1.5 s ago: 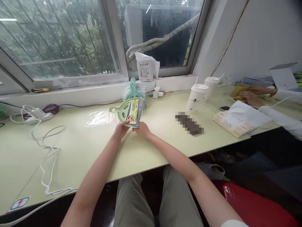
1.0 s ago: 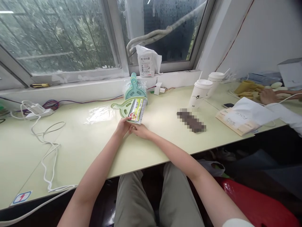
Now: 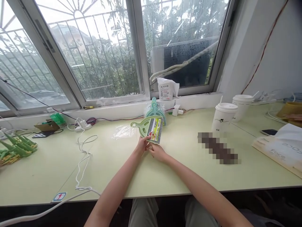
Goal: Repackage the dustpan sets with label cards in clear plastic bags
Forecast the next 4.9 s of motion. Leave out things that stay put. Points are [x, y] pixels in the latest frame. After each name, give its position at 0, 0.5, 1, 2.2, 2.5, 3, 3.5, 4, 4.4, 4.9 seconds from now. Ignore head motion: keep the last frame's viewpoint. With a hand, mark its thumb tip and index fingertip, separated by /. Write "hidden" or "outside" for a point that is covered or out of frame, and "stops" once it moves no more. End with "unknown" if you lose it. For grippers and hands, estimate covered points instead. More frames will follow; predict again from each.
green dustpan and brush set with label: [151, 128] [149, 127] [152, 127] [156, 131] [155, 132] [156, 137] [156, 131] [158, 128] [159, 127] [161, 127]
clear plastic bag: [123, 132] [123, 132] [123, 132] [123, 132] [123, 132] [128, 132] [144, 121] [149, 121] [152, 122] [158, 122]
left hand: [151, 136]/[150, 131] [150, 135]/[149, 129] [153, 136]/[152, 130] [155, 141]/[153, 132] [143, 131]/[143, 129] [134, 138]/[138, 136] [146, 133]/[150, 129] [153, 131]/[154, 129] [155, 133]/[154, 128] [160, 136]/[159, 133]
right hand: [148, 149]/[145, 147] [148, 150]/[144, 144] [149, 149]/[145, 147] [161, 133]/[162, 131] [161, 135]/[161, 132] [161, 138]/[161, 136] [159, 134]/[161, 132] [162, 132]/[163, 130] [162, 132]/[164, 130] [164, 133]/[166, 130]

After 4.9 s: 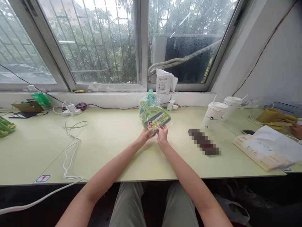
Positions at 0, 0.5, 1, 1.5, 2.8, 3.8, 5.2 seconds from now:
green dustpan and brush set with label: [155, 119] [151, 117] [149, 119] [144, 121] [143, 118] [121, 103] [122, 102]
clear plastic bag: [152, 113] [150, 115] [149, 117] [144, 120] [143, 117] [120, 102] [122, 101]
teal dustpan: [151, 100] [151, 100] [151, 100] [151, 100] [151, 100] [151, 100] [161, 104]
yellow-green label card: hidden hidden hidden hidden hidden [146, 113] [152, 117]
clear plastic bag: hidden hidden hidden hidden hidden [145, 104] [151, 106]
left hand: [153, 128]/[152, 125] [148, 125]/[146, 119] [146, 126]/[143, 121] [137, 125]/[139, 123] [133, 121]/[133, 121] [115, 106]/[112, 105] [144, 113]/[142, 113]
right hand: [157, 125]/[159, 123] [154, 126]/[156, 122] [153, 125]/[154, 123] [155, 124]/[154, 124] [153, 126]/[156, 124] [149, 130]/[147, 132] [152, 131]/[147, 131]

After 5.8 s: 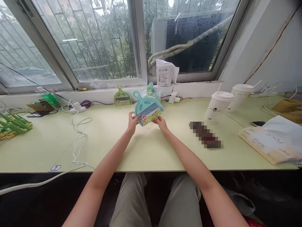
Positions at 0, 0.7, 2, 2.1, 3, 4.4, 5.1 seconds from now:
teal dustpan: [148, 108] [146, 120] [141, 120] [142, 121] [145, 124] [145, 129] [158, 131]
teal hand brush: [148, 108] [147, 120] [142, 121] [143, 122] hidden [171, 128] [160, 131]
yellow-green label card: [151, 116] [152, 125] [162, 118] [169, 117] [180, 123] stops
clear plastic bag: [147, 106] [136, 118] [109, 126] stops
left hand: [140, 114]/[136, 113] [130, 113]/[130, 113] [134, 116]/[137, 119] [133, 116]/[137, 119] [136, 118]/[140, 120] [132, 123]/[133, 122] [146, 129]/[149, 122]
right hand: [154, 116]/[153, 118] [152, 120]/[155, 119] [165, 115]/[160, 122] [172, 114]/[165, 120] unknown

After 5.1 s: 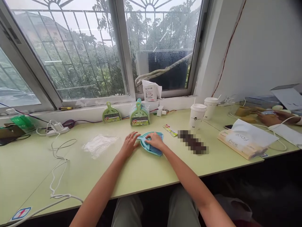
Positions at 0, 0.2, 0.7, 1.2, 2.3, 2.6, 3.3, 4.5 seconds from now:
teal dustpan: [151, 144] [151, 143] [151, 143] [150, 141] [130, 134] [130, 135] [137, 135] [141, 134]
teal hand brush: [153, 144] [153, 141] [152, 143] [149, 143] [131, 136] [131, 135] [137, 136] [140, 132]
yellow-green label card: [170, 130] [170, 130] [170, 130] [170, 130] [148, 144] [148, 142] [141, 137] [142, 138]
left hand: [139, 144]/[141, 136] [138, 142]/[141, 137] [137, 143]/[142, 140] [138, 136]/[137, 131] [126, 135]/[124, 134] [125, 135]/[123, 134] [135, 135]/[134, 133] [139, 140]/[137, 131]
right hand: [146, 141]/[146, 139] [147, 140]/[147, 139] [145, 141]/[146, 140] [144, 135]/[146, 134] [146, 144]/[147, 145] [147, 143]/[144, 139] [143, 135]/[143, 127] [146, 135]/[146, 134]

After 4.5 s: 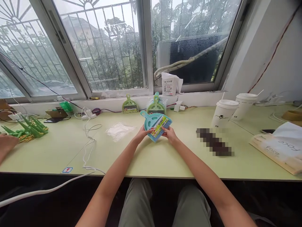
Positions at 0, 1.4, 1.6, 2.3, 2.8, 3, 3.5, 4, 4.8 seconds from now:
teal dustpan: [156, 125] [155, 125] [156, 126] [158, 125] [158, 126] [156, 128] [153, 133] [153, 133] [160, 120]
teal hand brush: [155, 123] [154, 124] [155, 124] [157, 123] [157, 124] [155, 126] [152, 131] [152, 132] [159, 118]
yellow-green label card: [159, 127] [159, 128] [159, 128] [161, 127] [161, 128] [159, 130] [157, 133] [156, 134] [162, 124]
clear plastic bag: [120, 131] [120, 131] [120, 131] [120, 131] [128, 128] [130, 130] [126, 131] [137, 119] [148, 111]
left hand: [155, 130]/[153, 121] [153, 131]/[153, 124] [154, 131]/[153, 125] [135, 124]/[130, 121] [136, 128]/[134, 127] [141, 132]/[138, 131] [135, 128]/[136, 128] [145, 124]/[145, 124] [153, 126]/[155, 123]
right hand: [161, 127]/[161, 126] [159, 128]/[160, 126] [160, 128]/[161, 127] [163, 128]/[163, 126] [162, 129]/[163, 127] [161, 130]/[161, 127] [160, 133]/[159, 130] [157, 133]/[158, 130] [162, 125]/[164, 124]

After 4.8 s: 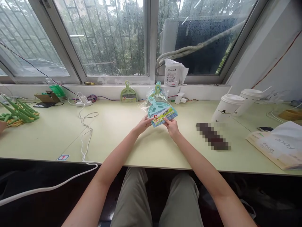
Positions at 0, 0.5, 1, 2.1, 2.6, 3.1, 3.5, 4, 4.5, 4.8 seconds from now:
teal dustpan: [161, 112] [157, 116] [155, 120] [159, 117] [159, 112] [158, 111] [161, 111] [166, 110] [161, 110] [164, 110]
teal hand brush: [160, 110] [156, 115] [154, 119] [158, 115] [158, 111] [157, 109] [160, 109] [165, 110] [161, 109] [163, 109]
yellow-green label card: [163, 116] [160, 119] [160, 122] [163, 118] [162, 116] [161, 117] [163, 116] [167, 118] [163, 116] [166, 114]
clear plastic bag: [154, 101] [137, 97] [129, 101] [137, 103] [143, 110] [148, 104] [153, 104] [162, 103] [157, 107] [160, 107]
left hand: [153, 118]/[155, 115] [132, 107]/[134, 103] [127, 108]/[130, 104] [137, 111]/[136, 105] [149, 117]/[153, 115] [154, 118]/[157, 118] [157, 120]/[154, 115] [160, 122]/[155, 111] [157, 119]/[152, 112] [158, 118]/[156, 113]
right hand: [163, 117]/[165, 116] [162, 119]/[163, 117] [163, 122]/[162, 119] [164, 119]/[165, 116] [163, 118]/[164, 116] [162, 118]/[163, 117] [164, 117]/[166, 116] [177, 111]/[173, 113] [166, 116]/[169, 113] [168, 115]/[171, 113]

